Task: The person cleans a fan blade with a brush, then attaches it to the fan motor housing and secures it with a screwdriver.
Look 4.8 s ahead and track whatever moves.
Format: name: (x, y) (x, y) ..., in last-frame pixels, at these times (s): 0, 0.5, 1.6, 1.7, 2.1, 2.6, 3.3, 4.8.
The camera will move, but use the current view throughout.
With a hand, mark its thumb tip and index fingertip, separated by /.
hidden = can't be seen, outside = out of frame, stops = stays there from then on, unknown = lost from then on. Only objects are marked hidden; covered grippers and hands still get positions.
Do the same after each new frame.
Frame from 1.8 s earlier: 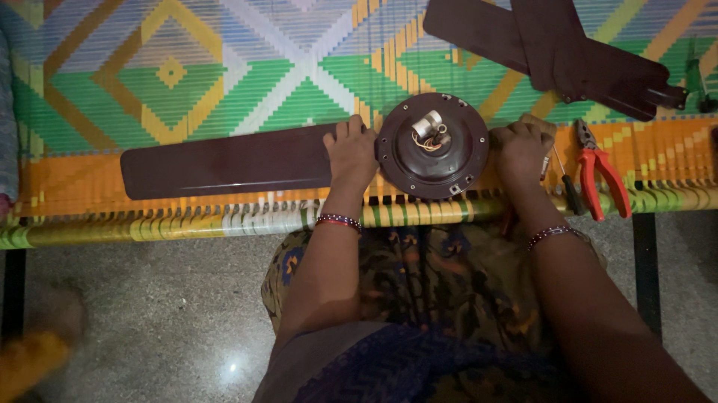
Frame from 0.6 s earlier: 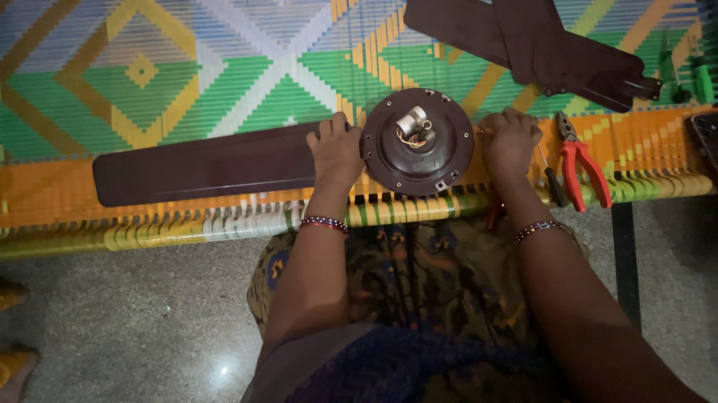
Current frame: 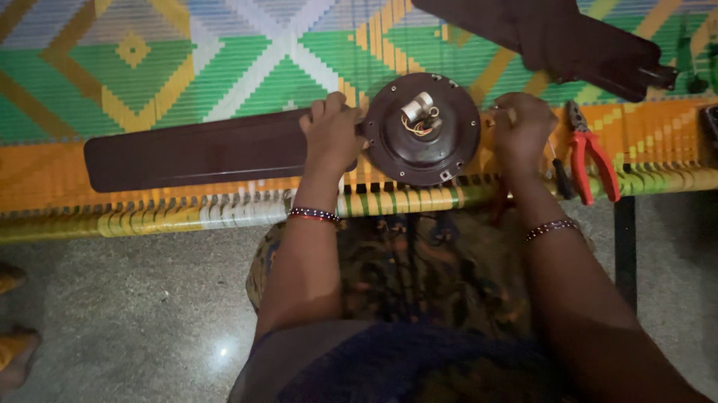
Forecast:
small metal screw: (489, 110) (474, 125) (361, 123) (352, 120) (364, 139) (372, 141) (372, 145) hidden
left hand: (366, 147)/(362, 117) (373, 127)/(370, 113) (357, 134)/(359, 122) (344, 129)/(344, 117) (358, 138)/(359, 131) (366, 141)/(370, 135) (367, 144)/(370, 139) (370, 144)/(361, 138)
right hand: (498, 113)/(499, 104) (474, 127)/(477, 122) (445, 149)/(447, 134) (451, 144)/(452, 132) (441, 155)/(439, 147) (477, 125)/(480, 119) (482, 122)/(482, 117) (526, 115)/(526, 103)

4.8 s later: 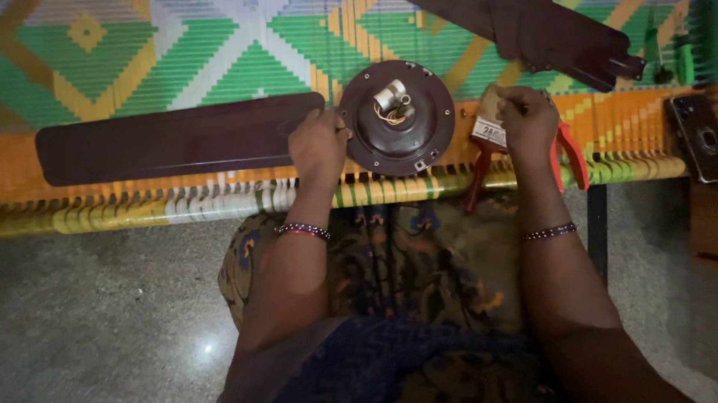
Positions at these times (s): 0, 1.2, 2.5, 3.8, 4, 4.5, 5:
black-handled screwdriver: hidden (530, 138) (415, 140) (404, 148) (399, 145) (361, 130) (352, 128)
left hand: (348, 132)/(339, 126) (352, 133)/(346, 125) (346, 130)/(350, 129) (339, 122)/(346, 110) (338, 119)/(346, 108) stops
right hand: (502, 104)/(501, 92) (527, 150)/(535, 138) (423, 146)/(430, 127) (414, 152)/(426, 127) (415, 148)/(426, 126) (386, 133)/(383, 112) (378, 127)/(377, 106)

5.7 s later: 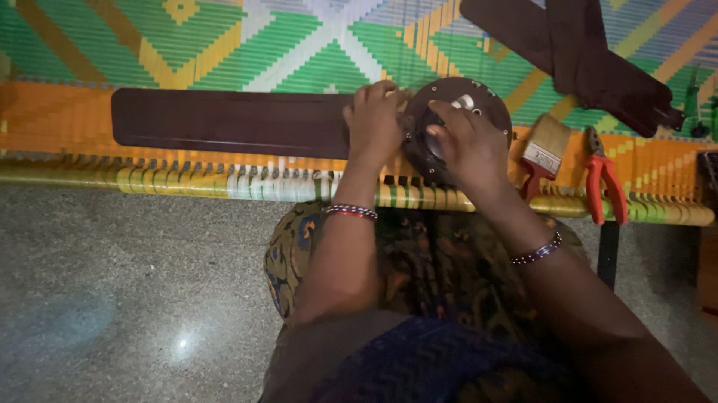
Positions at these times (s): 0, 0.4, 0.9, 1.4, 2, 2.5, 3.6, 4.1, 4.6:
black-handled screwdriver: (429, 120) (428, 114) (422, 101) (411, 103) (403, 111) (407, 106) (407, 112) (405, 119) (396, 117)
left hand: (400, 118)/(409, 97) (425, 133)/(443, 92) (432, 113)/(432, 93) (423, 101)/(428, 84) (392, 92)/(403, 84) (427, 107)/(425, 88) (412, 95)/(412, 102) (405, 100)/(416, 122) (379, 82)/(397, 114)
right hand: (429, 127)/(435, 104) (411, 117)/(442, 106) (479, 139)/(484, 136) (486, 164)/(498, 142) (493, 161)/(499, 134) (492, 164)/(498, 133) stops

